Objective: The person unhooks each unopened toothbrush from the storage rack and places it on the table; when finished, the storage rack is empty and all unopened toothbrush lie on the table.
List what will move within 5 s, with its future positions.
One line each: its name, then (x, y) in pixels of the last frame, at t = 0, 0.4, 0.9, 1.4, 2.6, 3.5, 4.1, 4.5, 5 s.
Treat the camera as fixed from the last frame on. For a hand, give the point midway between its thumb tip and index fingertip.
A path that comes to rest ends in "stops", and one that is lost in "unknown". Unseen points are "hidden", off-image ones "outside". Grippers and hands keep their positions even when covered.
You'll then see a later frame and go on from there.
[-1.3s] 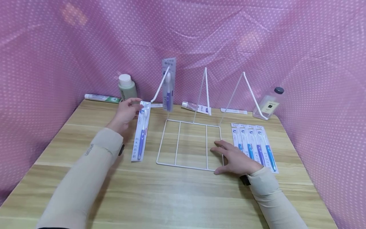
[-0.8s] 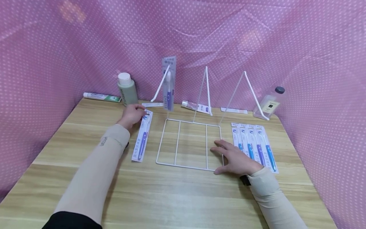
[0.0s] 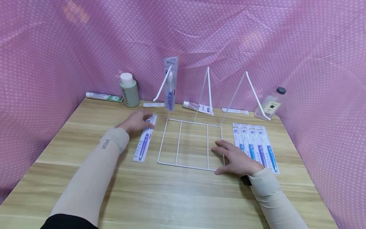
packaged purple toothbrush: (170, 85) (170, 85) (170, 85) (171, 85) (168, 95) (154, 122) (149, 125) (133, 123) (125, 128)
left hand: (151, 119) (152, 112) (157, 64) (161, 62) (161, 70) (149, 95) (141, 95) (125, 90) (122, 96)

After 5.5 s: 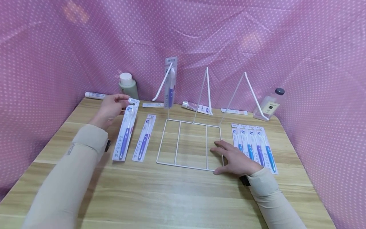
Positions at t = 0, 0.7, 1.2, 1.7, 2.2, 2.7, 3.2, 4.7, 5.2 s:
packaged purple toothbrush: (126, 130) (131, 135) stops
packaged purple toothbrush: (171, 82) (171, 82) (171, 82) (171, 82) (171, 82) (171, 82) (171, 82) (164, 101) (159, 111)
left hand: (127, 100) (136, 109) (134, 114) (136, 114) (135, 113) (147, 83) (163, 62) (157, 75) (154, 83)

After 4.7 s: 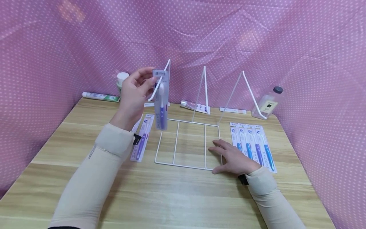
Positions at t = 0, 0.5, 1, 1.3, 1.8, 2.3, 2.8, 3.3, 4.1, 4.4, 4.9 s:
packaged purple toothbrush: (161, 101) (156, 111) (149, 123) (146, 126) (120, 116) (109, 113) (112, 122) (118, 131) (119, 134) stops
left hand: (154, 74) (151, 83) (146, 94) (143, 96) (113, 80) (107, 80) (115, 95) (121, 108) (124, 112) stops

